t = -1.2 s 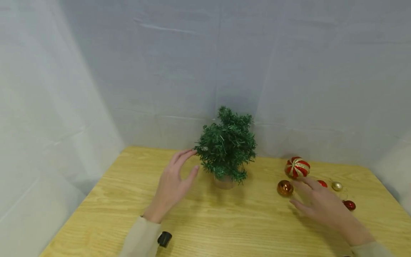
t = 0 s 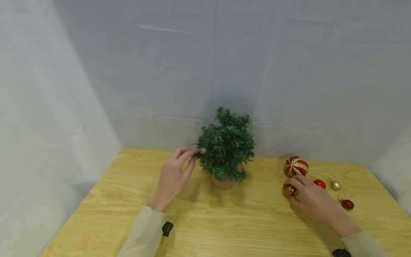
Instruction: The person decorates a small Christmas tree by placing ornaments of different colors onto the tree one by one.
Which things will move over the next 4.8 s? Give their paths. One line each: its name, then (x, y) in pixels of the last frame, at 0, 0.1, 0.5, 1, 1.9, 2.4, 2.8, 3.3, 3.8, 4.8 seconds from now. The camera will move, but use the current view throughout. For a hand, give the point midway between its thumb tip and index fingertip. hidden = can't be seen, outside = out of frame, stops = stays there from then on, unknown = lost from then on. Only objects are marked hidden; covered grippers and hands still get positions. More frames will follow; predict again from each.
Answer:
shiny copper-orange ball ornament: (290, 189) (293, 187) (297, 178) (295, 173) (283, 169) (272, 163) (265, 162) (259, 162) (255, 164) (256, 173)
left hand: (193, 154) (193, 155) (193, 155) (192, 155) (192, 154) (192, 155) (194, 153) (213, 160) (225, 171) (226, 172)
right hand: (279, 188) (280, 187) (285, 179) (287, 174) (279, 171) (268, 164) (262, 163) (257, 163) (252, 165) (247, 170)

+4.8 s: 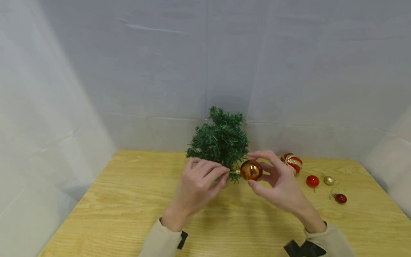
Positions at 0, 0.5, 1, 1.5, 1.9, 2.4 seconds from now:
shiny copper-orange ball ornament: (251, 171) (254, 176) (252, 179) (234, 179) (231, 175) (233, 161)
left hand: (221, 171) (220, 170) (223, 171) (220, 169) (218, 163) (217, 146)
right hand: (243, 168) (239, 175) (230, 177) (232, 171) (231, 166) (229, 149)

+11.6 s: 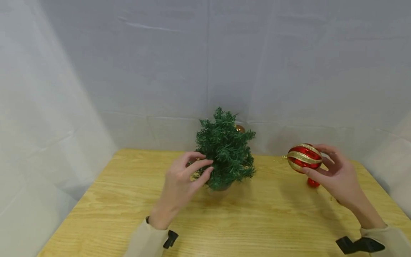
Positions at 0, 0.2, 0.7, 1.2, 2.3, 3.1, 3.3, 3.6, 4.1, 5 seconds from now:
large red and gold striped ornament: (304, 158) (305, 161) (303, 162) (296, 169) (279, 171) (263, 172) (260, 172) (257, 173) (259, 179) (256, 195)
left hand: (207, 166) (207, 165) (207, 165) (208, 166) (207, 165) (218, 175) (221, 176) (223, 174) (219, 173) (223, 181)
right hand: (299, 158) (301, 160) (300, 162) (294, 169) (278, 171) (263, 171) (260, 171) (257, 173) (255, 173) (239, 188)

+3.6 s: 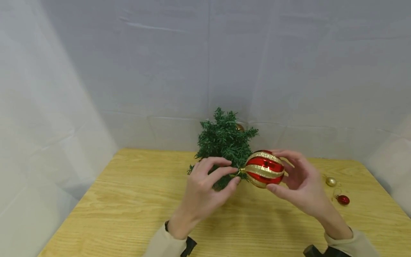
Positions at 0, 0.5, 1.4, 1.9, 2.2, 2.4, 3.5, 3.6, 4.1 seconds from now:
large red and gold striped ornament: (265, 169) (267, 175) (267, 190) (266, 183) (266, 183) (269, 184) (238, 202) (236, 199) (228, 183)
left hand: (231, 174) (228, 173) (232, 181) (234, 182) (235, 182) (233, 180) (231, 179) (229, 177) (217, 162)
right hand: (264, 169) (262, 169) (249, 186) (239, 183) (240, 183) (241, 183) (242, 179) (241, 177) (230, 163)

